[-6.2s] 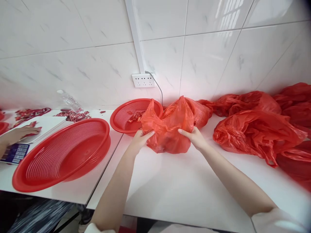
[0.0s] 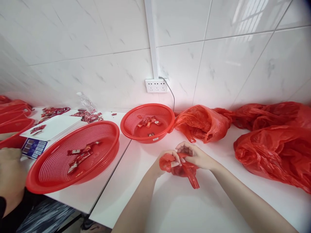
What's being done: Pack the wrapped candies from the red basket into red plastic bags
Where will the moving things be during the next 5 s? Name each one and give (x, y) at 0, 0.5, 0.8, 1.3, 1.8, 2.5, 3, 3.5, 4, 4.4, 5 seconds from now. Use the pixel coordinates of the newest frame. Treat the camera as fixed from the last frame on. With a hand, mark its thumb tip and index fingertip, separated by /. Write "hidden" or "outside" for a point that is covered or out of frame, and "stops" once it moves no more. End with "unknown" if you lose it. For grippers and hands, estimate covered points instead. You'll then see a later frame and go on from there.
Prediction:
red plastic bag: (183, 168) (179, 166) (177, 167) (186, 162) (193, 160) (241, 208) hidden hidden hidden hidden hidden
red plastic bag: hidden hidden hidden hidden hidden hidden hidden hidden (198, 124) (196, 136) (175, 165)
left hand: (181, 165)/(179, 164) (172, 154)/(173, 153) (178, 156)/(181, 154) (173, 146)/(177, 153) (175, 146)/(174, 144) (175, 148)/(173, 148) (176, 149)/(174, 149) (176, 150)/(174, 151) (177, 150)/(175, 152) (175, 145)/(171, 137) (174, 146)/(174, 143)
right hand: (184, 160)/(178, 151) (178, 158)/(173, 150) (180, 155)/(181, 154) (198, 147)/(195, 145) (198, 149)/(195, 144) (229, 201)/(217, 179) unknown

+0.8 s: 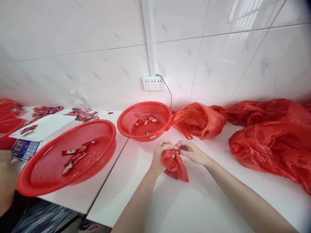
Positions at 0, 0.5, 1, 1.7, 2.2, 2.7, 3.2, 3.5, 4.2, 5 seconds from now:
red plastic bag: (174, 164) (183, 158) (190, 157) (235, 201) hidden hidden hidden hidden hidden hidden
red plastic bag: hidden hidden hidden hidden hidden hidden (195, 122) (193, 133) (173, 162) (172, 153)
left hand: (176, 154)/(178, 151) (170, 143)/(174, 151) (172, 143)/(171, 142) (172, 145)/(171, 145) (173, 146)/(171, 147) (173, 147)/(172, 149) (174, 148)/(172, 150) (172, 143)/(168, 135) (171, 144)/(171, 141) (153, 154)/(152, 151)
right hand: (177, 152)/(178, 151) (195, 144)/(191, 142) (195, 146)/(192, 141) (224, 194)/(213, 175) unknown

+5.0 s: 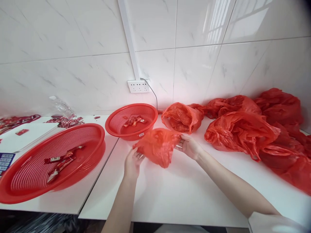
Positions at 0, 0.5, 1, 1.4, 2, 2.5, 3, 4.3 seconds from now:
red plastic bag: (158, 146) (176, 154) (165, 152) (170, 152) (163, 154) (164, 157) (162, 157) (159, 153)
left hand: (140, 149)/(140, 147) (164, 148)/(163, 143) (143, 143)/(145, 144) (154, 157)/(160, 150) (158, 162)/(154, 153) (153, 166)/(158, 154) (161, 161)/(155, 151) (136, 130)/(145, 136)
right hand: (179, 136)/(176, 135) (177, 139)/(175, 137) (186, 139)/(186, 138) (181, 141)/(179, 142) unknown

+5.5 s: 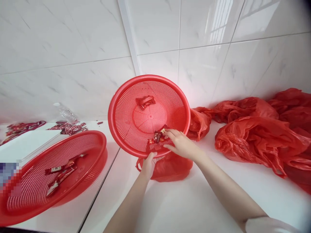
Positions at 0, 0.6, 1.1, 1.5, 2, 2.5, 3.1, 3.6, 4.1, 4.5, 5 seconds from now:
red plastic basket with white sticker: (149, 116) (167, 118) (136, 111) (167, 116) (141, 112) (139, 112) (145, 115) (156, 114) (160, 114) (155, 117) (156, 118)
dark brown wrapped candy: (157, 137) (170, 137) (164, 173) stops
small red wrapped candy: hidden hidden (150, 138) (169, 139) (168, 145) (175, 161) stops
red candy packet with white circle: hidden hidden (156, 131) (156, 131) (156, 131) (156, 131) (165, 146) (166, 161) stops
red and gold candy packet: hidden hidden hidden hidden hidden (150, 128) (150, 128) (161, 132) (175, 127) (176, 129) (173, 129)
left hand: (158, 151)/(157, 142) (166, 157)/(166, 147) (148, 148)/(149, 141) (163, 155)/(163, 147) (149, 147)/(152, 142) (149, 148)/(153, 144) (152, 149)/(155, 147) (157, 152)/(159, 147) (158, 153)/(159, 147) (155, 150)/(158, 145) (155, 150)/(158, 145)
right hand: (165, 145)/(163, 135) (168, 138)/(170, 140) (169, 146)/(166, 146) (160, 150)/(158, 141) (168, 145)/(157, 144) (167, 146)/(159, 146) (165, 149)/(160, 146) (168, 141)/(163, 133) (178, 123)/(174, 124) (173, 129)/(171, 127) (171, 130)/(167, 129)

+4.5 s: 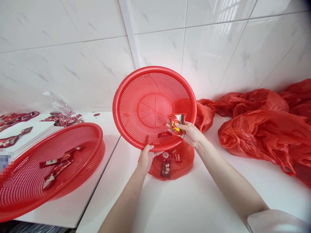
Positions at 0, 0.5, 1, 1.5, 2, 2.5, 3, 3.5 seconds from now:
red plastic basket with white sticker: (155, 109) (156, 110) (147, 107) (143, 107) (165, 104) (136, 108) (146, 87) (189, 60)
red and gold candy packet: (177, 123) (175, 123) (176, 126) (180, 144) (165, 165) stops
slim dark red wrapped candy: (165, 135) (165, 135) (165, 135) (165, 135) (165, 136) (166, 140) (171, 155) (171, 155)
left hand: (154, 145)/(158, 140) (155, 145)/(158, 140) (150, 143)/(151, 142) (148, 142)/(151, 140) (159, 147)/(158, 138) (145, 141)/(146, 141) (127, 137)/(134, 133) (93, 150)/(104, 145)
right hand: (174, 123)/(172, 120) (173, 124)/(169, 123) (173, 129)/(172, 126) (171, 125)/(169, 136) (163, 140)/(160, 133) (166, 138)/(166, 143) (178, 121)/(175, 121) (203, 108)/(201, 105)

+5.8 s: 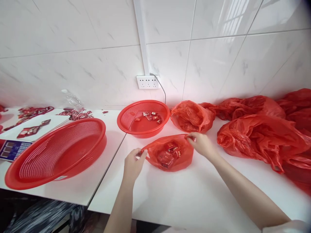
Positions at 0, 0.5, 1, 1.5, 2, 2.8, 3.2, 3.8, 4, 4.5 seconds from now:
red plastic bag: (169, 153) (181, 137) (181, 144) (172, 138) (178, 140) (174, 142) (172, 146) (192, 132) (194, 146) (233, 167)
left hand: (147, 150)/(145, 156) (160, 123)/(154, 105) (175, 125)/(175, 133) (166, 121)/(173, 122) (172, 131)/(175, 135) (166, 130)/(168, 125) (173, 135)/(177, 124) (168, 129)/(162, 140) (176, 139)/(173, 146) (174, 137)/(171, 136)
right hand: (189, 138)/(186, 137) (203, 100)/(192, 103) (180, 126)/(170, 117) (189, 130)/(186, 130) (176, 139)/(168, 123) (174, 135)/(168, 128) (174, 123)/(174, 131) (209, 109)/(209, 122) (190, 131)/(190, 133) (223, 150)/(223, 153)

